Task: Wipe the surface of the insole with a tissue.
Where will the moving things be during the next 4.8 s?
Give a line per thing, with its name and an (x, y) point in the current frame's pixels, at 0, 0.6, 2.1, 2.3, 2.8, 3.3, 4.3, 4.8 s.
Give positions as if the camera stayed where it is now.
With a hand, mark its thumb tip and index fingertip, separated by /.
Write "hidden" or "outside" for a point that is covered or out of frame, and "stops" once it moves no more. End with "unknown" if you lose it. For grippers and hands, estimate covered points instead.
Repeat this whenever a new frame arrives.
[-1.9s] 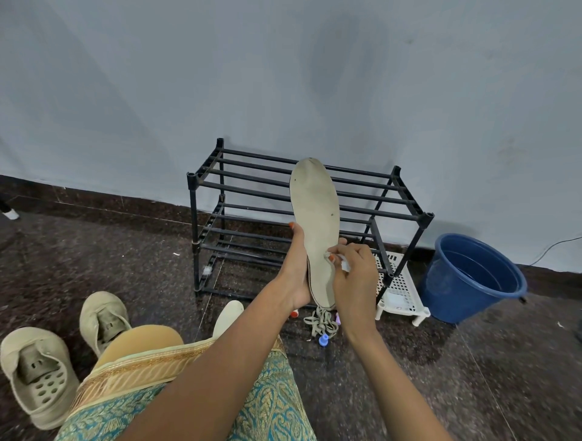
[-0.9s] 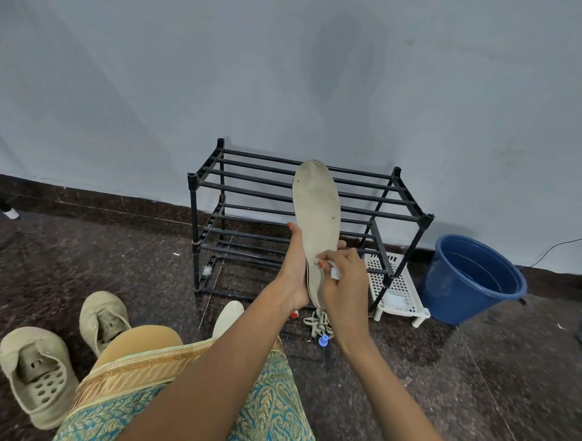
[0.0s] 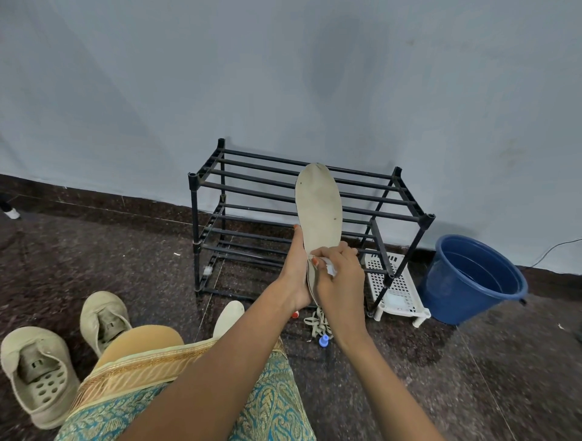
white tissue: (328, 266) (332, 260) (325, 277) (326, 268) (321, 291) (325, 288) (332, 295) (330, 283)
right hand: (317, 260)/(308, 253) (320, 249)/(314, 240) (308, 268)/(302, 261) (311, 258)/(306, 253) (303, 282)/(296, 276) (306, 281)/(300, 275) (313, 287)/(305, 280) (314, 274)/(308, 268)

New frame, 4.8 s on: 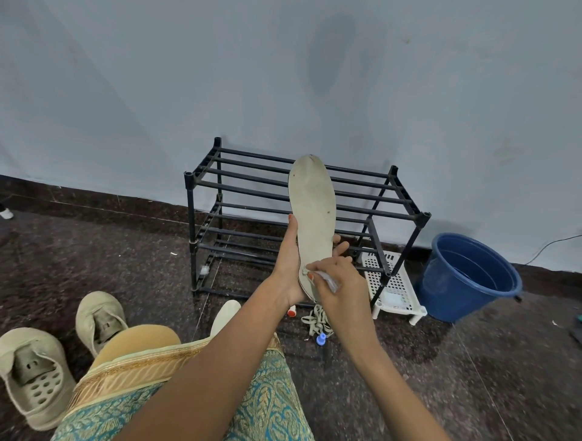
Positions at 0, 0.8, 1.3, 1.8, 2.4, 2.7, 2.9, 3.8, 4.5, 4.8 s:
cream insole: (315, 227) (312, 227) (317, 228) (309, 227) (308, 227) (300, 224) (297, 225) (304, 228) stops
white tissue: (326, 281) (329, 282) (339, 271) (331, 288) (335, 288) (332, 299) (329, 303) (323, 292) (323, 291) (323, 286)
left hand: (297, 214)/(344, 242) (293, 216)/(342, 242) (296, 216)/(346, 246) (288, 216)/(338, 239) (286, 217)/(336, 236) (278, 217)/(327, 228) (273, 217)/(324, 228) (281, 218)/(333, 236) stops
right hand: (310, 273)/(304, 266) (314, 273)/(310, 264) (327, 263)/(320, 256) (319, 281)/(312, 273) (324, 281)/(316, 272) (319, 293)/(308, 283) (311, 295)/(304, 288) (307, 284)/(297, 276) (306, 282)/(298, 274) (309, 279)/(300, 271)

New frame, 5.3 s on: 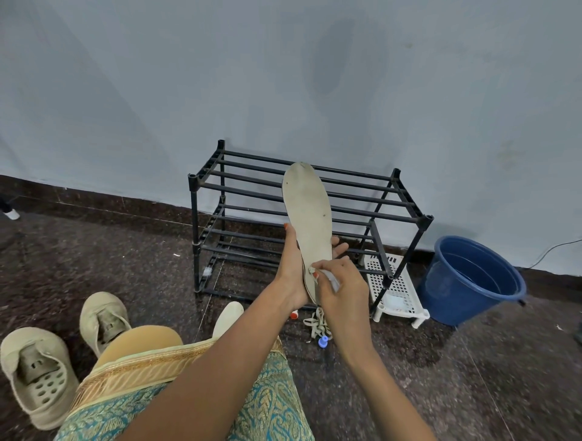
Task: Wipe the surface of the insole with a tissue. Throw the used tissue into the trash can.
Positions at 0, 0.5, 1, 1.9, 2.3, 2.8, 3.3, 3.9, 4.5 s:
cream insole: (312, 232) (308, 232) (313, 234) (295, 275) (272, 336) (268, 368) (268, 365) (262, 349) (262, 349)
white tissue: (330, 280) (329, 292) (342, 271) (310, 303) (285, 357) (277, 390) (279, 383) (301, 300) (386, 247)
left hand: (290, 221)/(341, 244) (287, 220)/(337, 241) (292, 225)/(340, 238) (283, 267)/(287, 263) (262, 324)/(262, 319) (258, 351)/(258, 347) (258, 344)/(254, 338) (293, 289)/(294, 287) (386, 243)/(388, 240)
right hand: (318, 271)/(310, 263) (315, 285)/(309, 275) (327, 256)/(328, 250) (299, 285)/(300, 284) (276, 336)/(276, 336) (271, 363)/(270, 364) (272, 356)/(273, 358) (296, 290)/(298, 287) (399, 246)/(395, 243)

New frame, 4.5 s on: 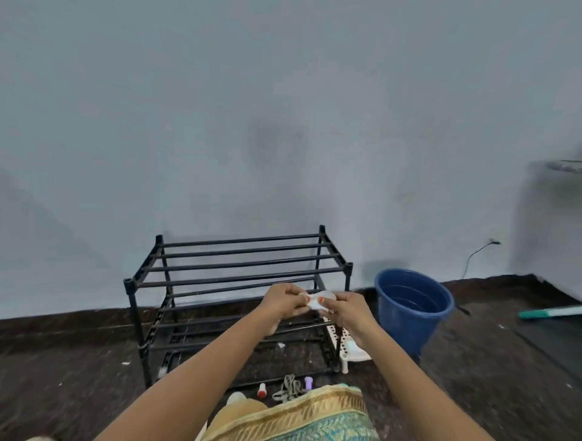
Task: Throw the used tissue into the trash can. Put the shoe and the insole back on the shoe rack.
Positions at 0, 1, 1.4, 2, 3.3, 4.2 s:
white tissue: (317, 300) (414, 317) (419, 292) (407, 313) (407, 313) hidden
left hand: (308, 300)/(307, 298) (410, 302)/(409, 298) (412, 280)/(411, 279) (409, 274)/(413, 267) (302, 122)/(289, 141) outside
right hand: (318, 300)/(316, 298) (418, 310)/(416, 307) (422, 281)/(423, 281) (431, 281)/(429, 280) (316, 143)/(316, 135) (29, 189)/(69, 230)

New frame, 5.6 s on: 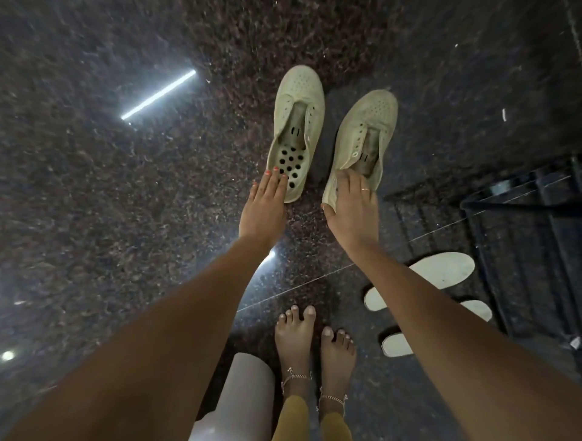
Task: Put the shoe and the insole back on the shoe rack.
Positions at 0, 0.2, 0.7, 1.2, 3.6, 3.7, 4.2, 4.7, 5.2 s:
beige laceless shoe: (296, 132) (296, 132) (296, 132) (296, 128) hidden hidden hidden outside outside
beige laceless shoe: (363, 145) (363, 145) (363, 145) (363, 145) hidden hidden hidden outside outside
left hand: (279, 199)/(280, 164) (281, 202)/(283, 171) (268, 198)/(265, 159) (253, 210)/(255, 183) unknown
right hand: (327, 203)/(338, 170) (324, 197)/(331, 163) (293, 199)/(285, 176) (287, 185)/(284, 186) unknown

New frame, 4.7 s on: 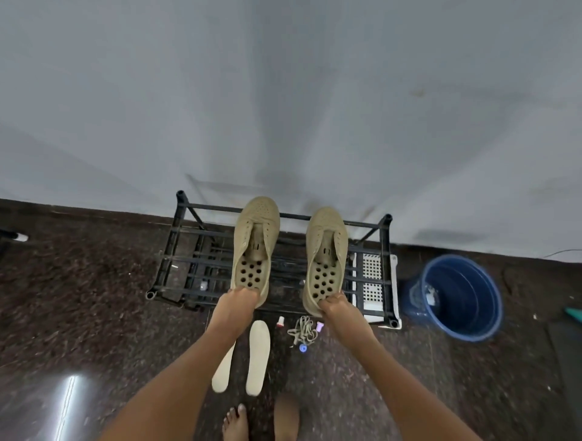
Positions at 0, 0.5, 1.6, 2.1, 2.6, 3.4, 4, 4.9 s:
cream insole: (224, 367) (224, 367) (224, 367) (224, 367) (224, 367) (221, 371) (222, 372) (211, 390)
beige laceless shoe: (325, 260) (316, 253) (316, 251) (322, 246) stops
left hand: (241, 297)/(252, 293) (234, 291)/(244, 285) (224, 323)/(240, 295) (206, 369)/(216, 345) (224, 359)/(227, 346) (227, 343)/(217, 329) (226, 355)/(217, 348) (217, 351)/(211, 343)
right hand: (327, 305)/(319, 297) (321, 308)/(313, 302) (314, 321)/(307, 299) (264, 351)/(263, 345) (255, 354)/(263, 343) (257, 347)/(269, 333) (264, 352)/(264, 349) (270, 340)/(271, 335)

